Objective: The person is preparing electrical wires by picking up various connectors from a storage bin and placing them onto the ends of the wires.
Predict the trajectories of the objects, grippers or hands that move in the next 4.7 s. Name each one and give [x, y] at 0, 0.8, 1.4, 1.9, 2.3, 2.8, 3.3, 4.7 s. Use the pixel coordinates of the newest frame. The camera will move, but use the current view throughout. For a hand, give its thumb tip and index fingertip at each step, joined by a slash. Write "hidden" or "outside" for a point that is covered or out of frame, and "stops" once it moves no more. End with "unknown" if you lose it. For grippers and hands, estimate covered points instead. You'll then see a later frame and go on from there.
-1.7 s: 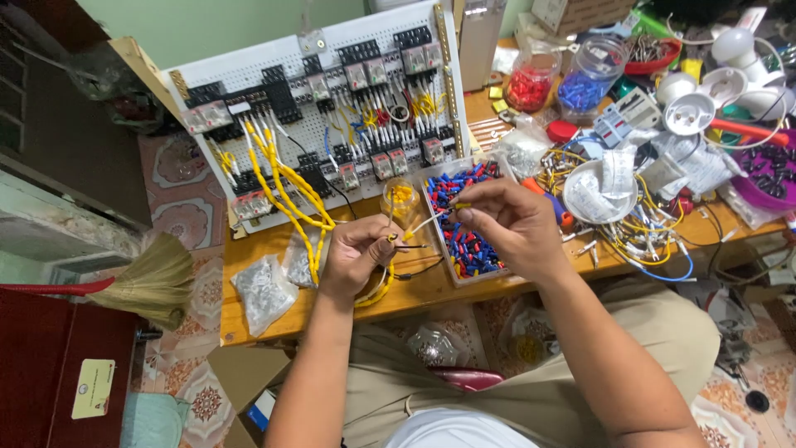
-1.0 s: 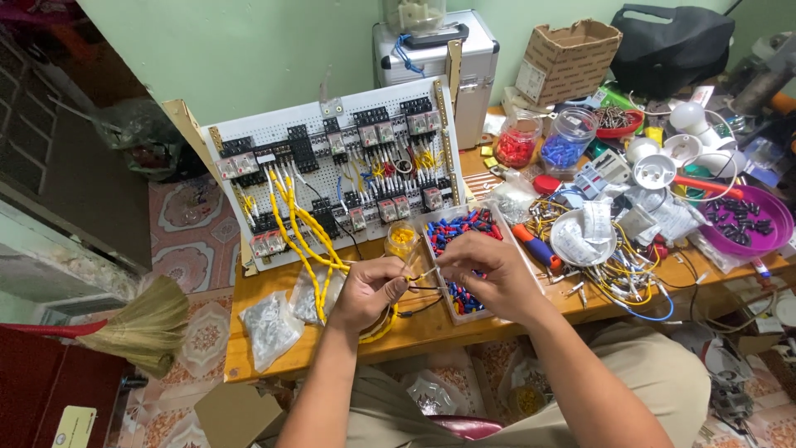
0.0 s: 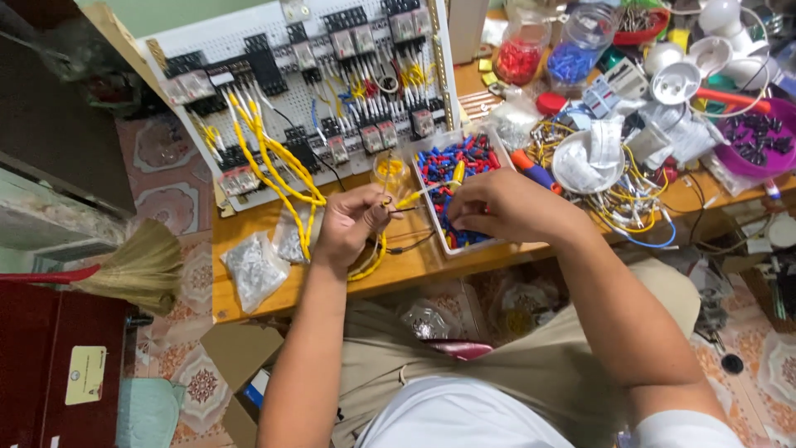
black wire: [402, 210] [407, 205] [411, 201] [417, 209] [421, 214] [417, 210] stops
small yellow connector sleeve: hidden hidden [436, 167] [419, 197] [416, 207] [417, 199] hidden hidden
left hand: [389, 203]/[389, 219] [390, 194]/[399, 208] [398, 194]/[403, 209] [408, 202]/[411, 211] [411, 205]/[412, 216] [401, 198]/[405, 213] stops
right hand: [457, 226]/[453, 219] [478, 193]/[470, 183] [444, 167]/[435, 154] [436, 181]/[432, 171] [433, 207]/[425, 203] [464, 229]/[457, 229] [464, 239]/[453, 232] [438, 238]/[446, 222]

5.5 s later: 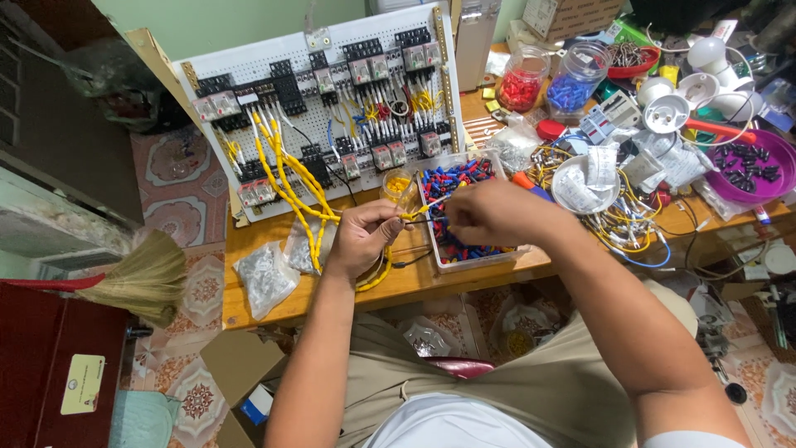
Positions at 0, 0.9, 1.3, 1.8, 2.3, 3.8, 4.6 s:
small yellow connector sleeve: hidden [498, 194] [461, 193] [450, 206] [427, 213] hidden hidden
small yellow connector sleeve: hidden hidden hidden hidden hidden [481, 195] [441, 206]
left hand: [403, 214]/[411, 217] [400, 214]/[408, 218] [394, 216]/[402, 221] [400, 219]/[406, 224] [385, 212]/[396, 221] [408, 198]/[415, 206] [417, 205]/[422, 215]
right hand: [460, 232]/[458, 227] [506, 194]/[498, 187] [471, 198]/[465, 183] [461, 196]/[454, 188] [441, 209]/[440, 203] [492, 178]/[481, 182] [449, 192]/[448, 187]

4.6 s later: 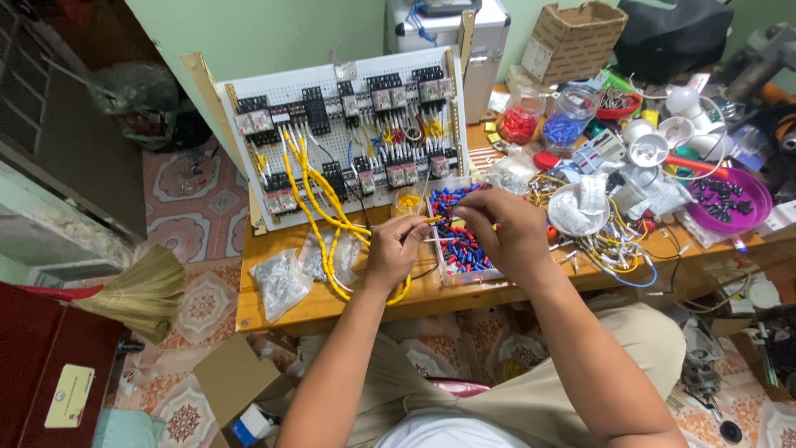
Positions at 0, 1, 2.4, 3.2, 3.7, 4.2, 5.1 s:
bundle of wires with yellow sleeves: [382, 240] [382, 237] [380, 231] [357, 217] [352, 217] [356, 220] [360, 227]
black wire: [435, 240] hidden [443, 218] [453, 181] [424, 199] [423, 199] [433, 191]
small yellow connector sleeve: [451, 218] [433, 222] hidden hidden hidden hidden hidden
left hand: [428, 218]/[432, 228] [429, 223]/[433, 226] [430, 213]/[437, 215] [404, 198]/[411, 197] [397, 196]/[406, 196] [402, 200]/[413, 202] [399, 204]/[406, 203]
right hand: [458, 206]/[458, 201] [452, 213]/[447, 207] [487, 190]/[477, 184] [506, 154]/[519, 122] [432, 197]/[432, 189] [441, 196]/[438, 189] [451, 202]/[451, 194]

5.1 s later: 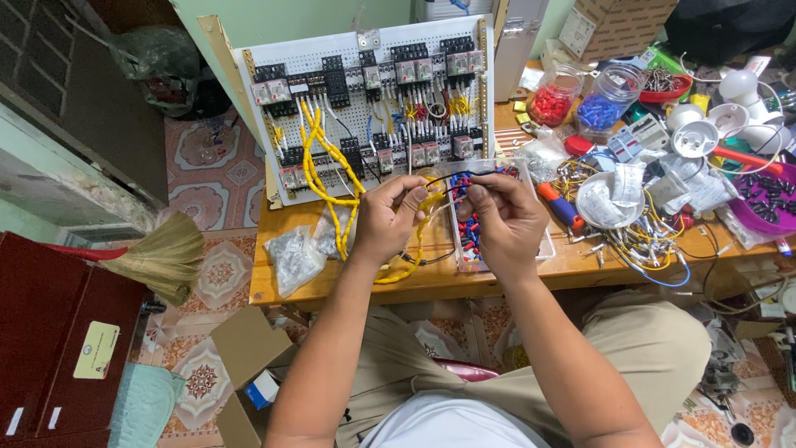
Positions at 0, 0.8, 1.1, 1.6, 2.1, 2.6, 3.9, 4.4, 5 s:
bundle of wires with yellow sleeves: [378, 209] [385, 212] [400, 216] [402, 216] [405, 214] [398, 213] [398, 208] [409, 193] [407, 206]
black wire: [458, 174] [467, 199] [475, 197] [471, 189] [467, 205] [450, 203] [448, 203] [447, 202] [456, 224]
left hand: [421, 187]/[428, 186] [446, 184]/[451, 176] [469, 194]/[477, 184] [453, 195]/[461, 200] [450, 201]/[458, 210] [438, 204]/[449, 213] [430, 201]/[437, 215] [439, 191]/[445, 210] [445, 217]/[448, 227]
right hand: [476, 188]/[477, 179] [486, 198]/[483, 193] [474, 199]/[474, 193] [479, 192]/[479, 184] [486, 190]/[491, 170] [517, 167]/[514, 155] [497, 211]/[476, 207] [476, 251]/[471, 249] [506, 174]/[496, 172]

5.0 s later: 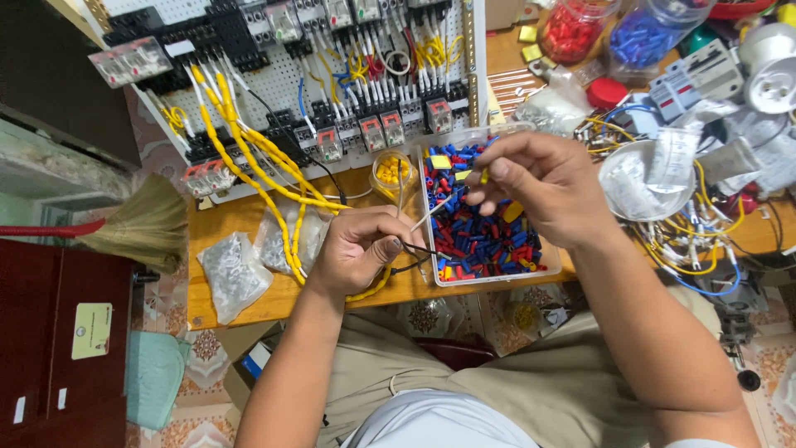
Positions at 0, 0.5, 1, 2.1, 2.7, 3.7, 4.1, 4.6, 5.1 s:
bundle of wires with yellow sleeves: [351, 227] [348, 237] [359, 239] [341, 230] [337, 234] [341, 230] [342, 231] [342, 237] [337, 236]
black wire: [420, 249] [428, 255] [428, 263] [405, 235] [404, 236] [419, 240] [425, 243] [418, 246] [415, 243]
small yellow connector sleeve: [484, 177] [468, 188] [439, 233] [410, 214] [407, 217] [416, 222] [415, 227] [412, 233] [411, 233]
small yellow connector sleeve: hidden hidden hidden hidden [471, 202] [466, 184] [463, 207] [425, 224] [423, 225]
left hand: [401, 244]/[412, 247] [410, 238]/[417, 256] [418, 244]/[422, 258] [393, 227]/[400, 244] [391, 229]/[399, 247] [400, 226]/[409, 242] [408, 231]/[416, 245] [399, 236]/[407, 251] [396, 236]/[403, 252]
right hand: [493, 169]/[480, 162] [478, 177]/[466, 169] [445, 234]/[433, 223] [429, 276]/[420, 275] [479, 208]/[469, 196] [470, 192]/[462, 177] [467, 206]/[458, 198] [457, 239]/[450, 237] [445, 274]/[442, 274]

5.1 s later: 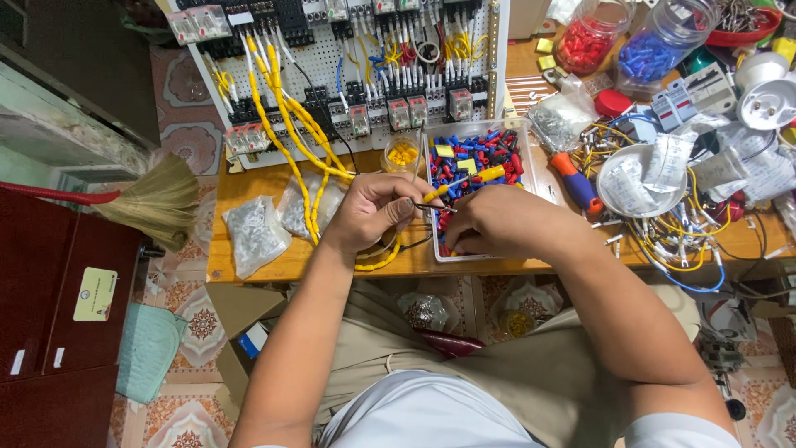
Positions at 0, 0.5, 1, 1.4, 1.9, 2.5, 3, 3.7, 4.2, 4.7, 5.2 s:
black wire: [433, 207] [444, 208] [437, 194] [437, 188] [440, 197] [435, 198] [437, 204] [439, 202] [438, 194] [437, 191] [440, 197]
small yellow connector sleeve: hidden [487, 173] [498, 162] [479, 184] [448, 195] [441, 184] [443, 186] [446, 184] [443, 178] hidden hidden
small yellow connector sleeve: hidden hidden hidden hidden hidden hidden hidden hidden hidden [486, 183] [436, 194]
left hand: [417, 197]/[420, 215] [422, 195]/[424, 215] [419, 194]/[424, 212] [420, 192]/[423, 208] [425, 193]/[431, 207] [417, 196]/[422, 208] [420, 194]/[424, 208] [423, 192]/[427, 206] [421, 188]/[426, 198] [423, 186]/[429, 197] [425, 192]/[431, 203]
right hand: [454, 247]/[451, 248] [502, 179]/[491, 164] [510, 163]/[495, 157] [497, 188]/[482, 174] [473, 203]/[463, 192] [512, 188]/[512, 177] [486, 232]/[487, 224] [506, 237]/[510, 228] [499, 200]/[495, 194] [493, 186]/[483, 175] [473, 188]/[462, 187]

